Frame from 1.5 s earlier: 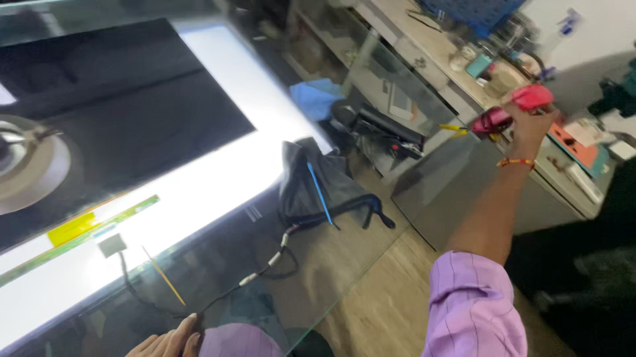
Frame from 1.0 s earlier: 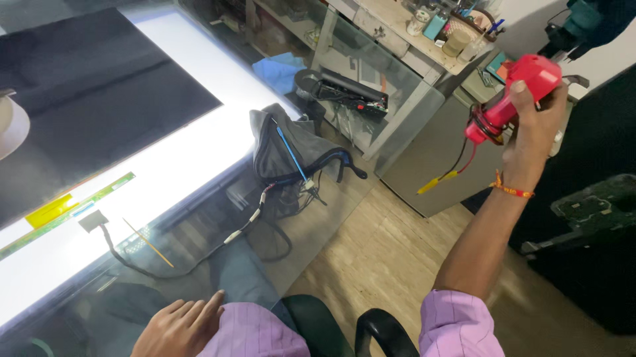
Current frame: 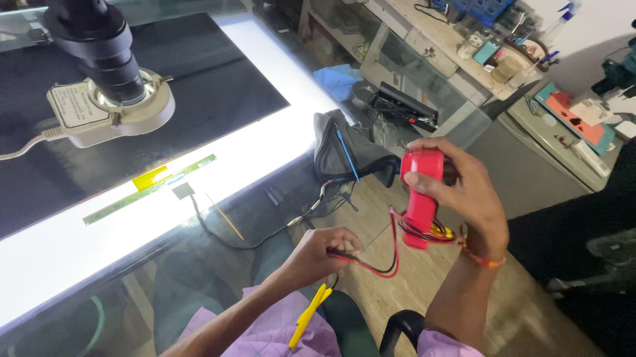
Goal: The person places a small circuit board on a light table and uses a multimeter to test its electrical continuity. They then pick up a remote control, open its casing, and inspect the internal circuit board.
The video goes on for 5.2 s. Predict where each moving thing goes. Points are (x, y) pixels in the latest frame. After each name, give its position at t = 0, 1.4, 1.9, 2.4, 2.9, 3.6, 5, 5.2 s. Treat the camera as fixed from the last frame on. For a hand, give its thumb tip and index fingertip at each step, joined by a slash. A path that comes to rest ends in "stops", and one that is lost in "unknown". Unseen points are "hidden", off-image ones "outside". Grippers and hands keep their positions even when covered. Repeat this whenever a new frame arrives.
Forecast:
red digital multimeter: (421, 196) (367, 199) (341, 198) (339, 188) (349, 118) (335, 82) (341, 82) (342, 81)
yellow probe with black lead: (312, 305) (311, 323) (309, 321) (306, 321) (310, 320) (293, 311) (301, 305) (300, 307)
yellow probe with red lead: (306, 321) (328, 310) (327, 308) (324, 310) (326, 309) (312, 294) stops
left hand: (352, 263)/(357, 251) (339, 231)/(339, 209) (330, 226)/(328, 202) (320, 224)/(321, 194) (299, 211)/(299, 206) (303, 239)/(315, 240) (312, 229)/(326, 228) (313, 228)/(328, 228)
right hand: (414, 171)/(423, 139) (384, 153)/(347, 144) (361, 151)/(328, 148) (362, 144)/(336, 139) (342, 95)/(372, 87) (318, 63)/(352, 57) (334, 87)/(334, 96) (336, 84)/(343, 95)

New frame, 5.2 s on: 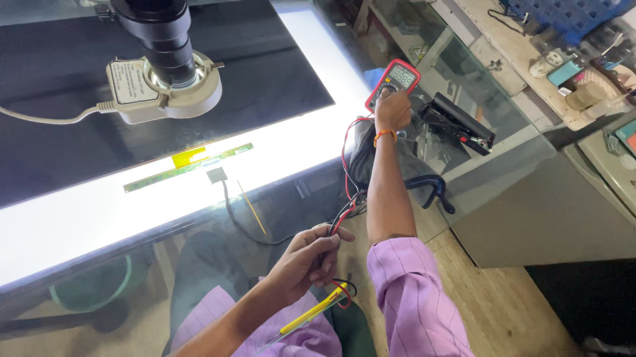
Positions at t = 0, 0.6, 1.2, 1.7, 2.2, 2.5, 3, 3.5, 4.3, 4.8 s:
yellow probe with black lead: (308, 314) (305, 315) (306, 325) (316, 325) (348, 278) (281, 244) (254, 227) (175, 219) (164, 178) (172, 167)
yellow probe with red lead: (323, 303) (318, 306) (325, 309) (330, 321) (352, 263) (321, 286) (265, 221) (304, 260) (324, 162) (281, 124)
left hand: (335, 237)/(350, 240) (344, 243)/(358, 247) (350, 235)/(367, 238) (379, 176)/(396, 176) (356, 265)/(352, 249) (308, 245)/(304, 236) (279, 231)/(278, 220) (194, 220)/(174, 193) (174, 172)/(173, 165) (184, 163)/(179, 159)
right hand: (385, 88)/(390, 101) (393, 91)/(392, 94) (392, 85)/(398, 81) (387, 276)/(361, 277) (450, 172)/(440, 185) (417, 186)/(396, 188) (292, 238)/(282, 205) (298, 283)/(289, 276) (292, 147)/(295, 135) (247, 132)/(246, 133)

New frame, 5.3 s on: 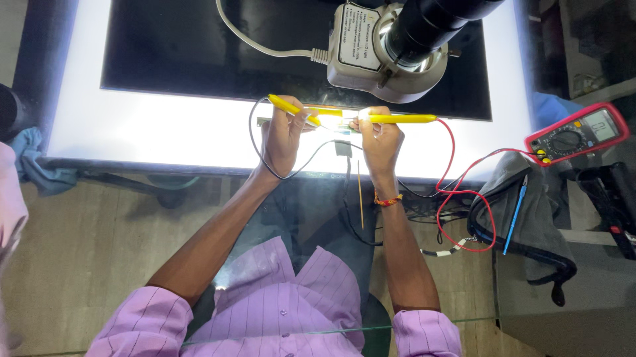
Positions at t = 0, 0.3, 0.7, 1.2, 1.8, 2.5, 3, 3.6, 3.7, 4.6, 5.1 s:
yellow probe with black lead: (293, 110) (296, 113) (306, 123) (306, 123) (305, 122) (304, 119) (302, 119) (385, 212) (399, 212) (436, 177) (435, 181)
yellow probe with red lead: (401, 119) (400, 119) (396, 119) (395, 115) (394, 112) (407, 109) (419, 109) (387, 218) (388, 219) (457, 171) (457, 171)
left hand: (307, 111)/(301, 105) (309, 113)/(304, 107) (319, 129)/(313, 119) (319, 127)/(314, 118) (318, 126)/(313, 118) (318, 123)/(313, 116) (314, 124)/(312, 115) (381, 219)/(379, 217) (399, 218)/(397, 215) (436, 196)/(438, 187) (418, 289)/(424, 281)
right hand: (362, 115)/(360, 116) (361, 116)/(360, 116) (355, 121)/(360, 119) (354, 121)/(358, 120) (355, 118)/(357, 118) (370, 116)/(370, 116) (380, 105)/(378, 108) (377, 237)/(383, 220) (386, 241)/(388, 223) outside outside

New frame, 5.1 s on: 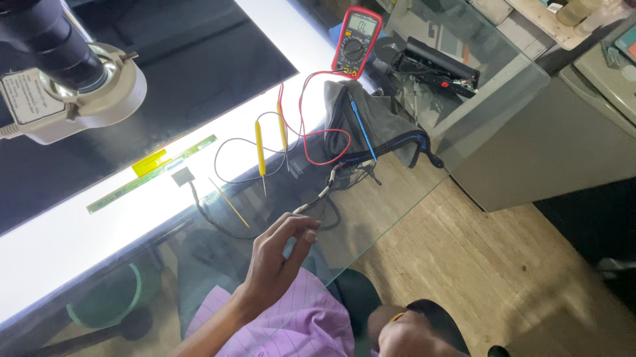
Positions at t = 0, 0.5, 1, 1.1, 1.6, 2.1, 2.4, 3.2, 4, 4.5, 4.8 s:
black remote control: (443, 60) (443, 60) (430, 58) (436, 61) (351, 181) (349, 178) (403, 123) (389, 128) stops
black case with circuit board: (436, 75) (436, 75) (424, 78) (425, 79) (330, 204) (294, 208) (267, 209) (238, 204) (247, 241) (166, 269) (137, 278)
short black cable: hidden hidden hidden hidden hidden (303, 149) (202, 160) (267, 169) (251, 225) (441, 123) (407, 64)
left hand: (312, 233)/(314, 224) (271, 246)/(277, 241) (293, 249)/(295, 247) (309, 247)/(311, 246) (331, 190)/(325, 171) (268, 183)/(306, 185) (230, 187)/(283, 178) (226, 197)/(232, 166) (262, 237)/(238, 196) (147, 254)/(166, 227) (98, 262)/(139, 234)
right hand: outside (447, 71)/(461, 54) (427, 91)/(441, 69) (427, 93)/(443, 80) (347, 199)/(350, 182) (355, 182)/(349, 185) (401, 121)/(417, 119) (263, 228)/(255, 217) (258, 263)/(252, 246) (424, 134)/(426, 144) (457, 81)/(464, 69)

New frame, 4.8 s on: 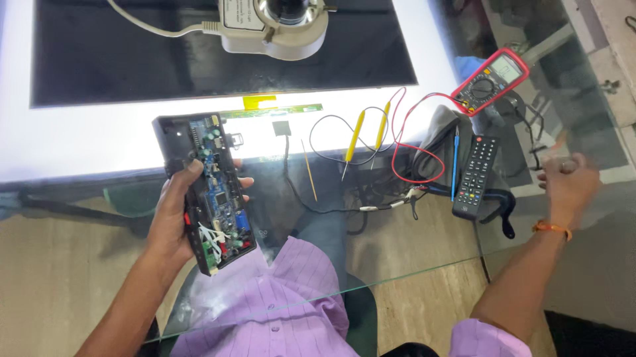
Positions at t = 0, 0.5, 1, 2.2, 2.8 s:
black case with circuit board: (207, 191) (208, 194) (250, 192) stops
black cable with white tape bands: (338, 210) (338, 210) (341, 215) (270, 146) (267, 145)
left hand: (196, 164)/(225, 157) (190, 165)/(225, 160) (231, 157)/(272, 161) (238, 168)/(260, 161) (230, 171)/(261, 156)
right hand: (552, 163)/(566, 155) (440, 192)/(446, 187) (435, 193)/(442, 191) (267, 217)/(268, 193) (265, 218)/(265, 191)

